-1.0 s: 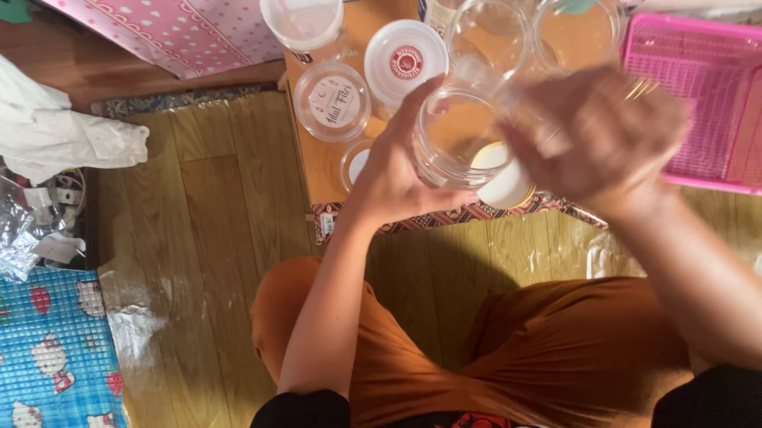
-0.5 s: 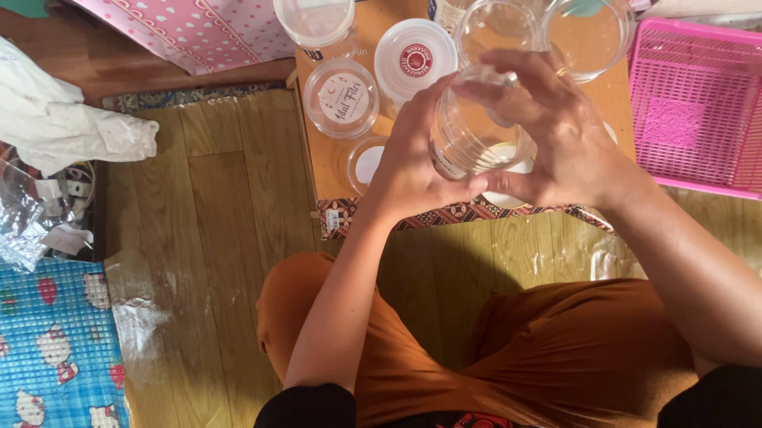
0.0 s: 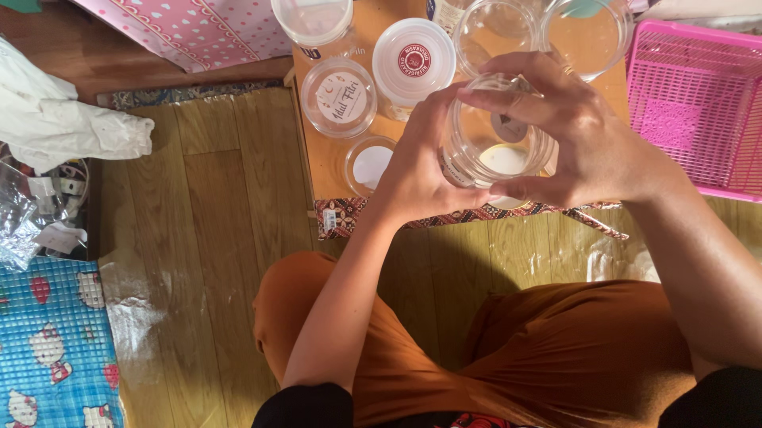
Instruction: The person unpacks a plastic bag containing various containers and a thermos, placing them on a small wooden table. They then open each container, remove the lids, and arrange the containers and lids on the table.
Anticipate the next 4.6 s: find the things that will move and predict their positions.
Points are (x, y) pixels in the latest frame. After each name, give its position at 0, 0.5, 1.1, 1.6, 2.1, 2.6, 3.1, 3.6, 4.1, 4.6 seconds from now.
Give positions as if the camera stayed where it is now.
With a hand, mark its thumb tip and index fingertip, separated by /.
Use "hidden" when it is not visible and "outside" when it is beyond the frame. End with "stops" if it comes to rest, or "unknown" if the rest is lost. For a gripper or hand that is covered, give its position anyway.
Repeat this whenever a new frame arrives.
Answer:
wide clear plastic jar: (491, 140) (499, 134) (503, 123) (506, 120) (527, 162) (510, 134) outside outside outside outside
clear screw lid with sticker and tape: (502, 124) (511, 117) (514, 101) (511, 102) (535, 97) (519, 105) outside outside outside outside
tall clear jar with blue and white label: (448, 12) (448, 12) (448, 12) (448, 12) (448, 12) (448, 12) (448, 12) (448, 12) outside (475, 5)
left hand: (497, 191)/(464, 82) (511, 181)/(455, 81) (509, 176)/(448, 79) (506, 171)/(441, 75) (499, 185)/(470, 83) (496, 188)/(447, 59) outside (354, 22)/outside (357, 43)/(358, 11) (479, 101)/outside
right hand: (498, 192)/(471, 99) (510, 170)/(503, 67) (522, 165)/(499, 70) (488, 165)/(507, 30) (540, 145)/(501, 25) (541, 170)/(509, 27) outside outside outside unknown

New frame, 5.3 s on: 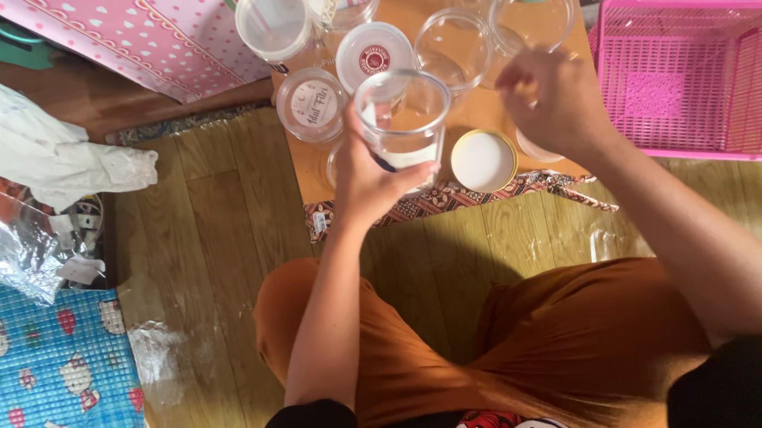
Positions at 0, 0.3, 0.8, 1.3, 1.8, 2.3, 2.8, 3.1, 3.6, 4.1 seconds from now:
tall clear jar with blue and white label: (402, 122) (412, 118) (402, 110) (387, 100) (392, 106) (425, 130) (445, 143) (450, 145) (460, 145) (462, 147)
gold lid with white lining: (483, 160) (478, 149) (549, 120) (534, 115) (533, 126) stops
translucent lid with red logo: hidden hidden (485, 148) (485, 148) (474, 147) (526, 108) (467, 136) (465, 136) (471, 139) (472, 145)
left hand: (436, 166)/(374, 90) (439, 167)/(380, 88) (429, 156)/(359, 79) (418, 150)/(340, 73) (433, 154)/(352, 71) (452, 180)/(396, 97) (457, 182)/(414, 115) (450, 153)/(427, 124) (446, 148)/(431, 127) (442, 143)/(432, 131)
right hand: (489, 113)/(488, 83) (477, 190)/(463, 121) (539, 156)/(552, 86) (522, 156)/(543, 88) (477, 191)/(454, 126) (551, 146)/(538, 48) (500, 169)/(487, 97) (491, 156)/(478, 86) (496, 122)/(495, 115) (501, 123)/(507, 122)

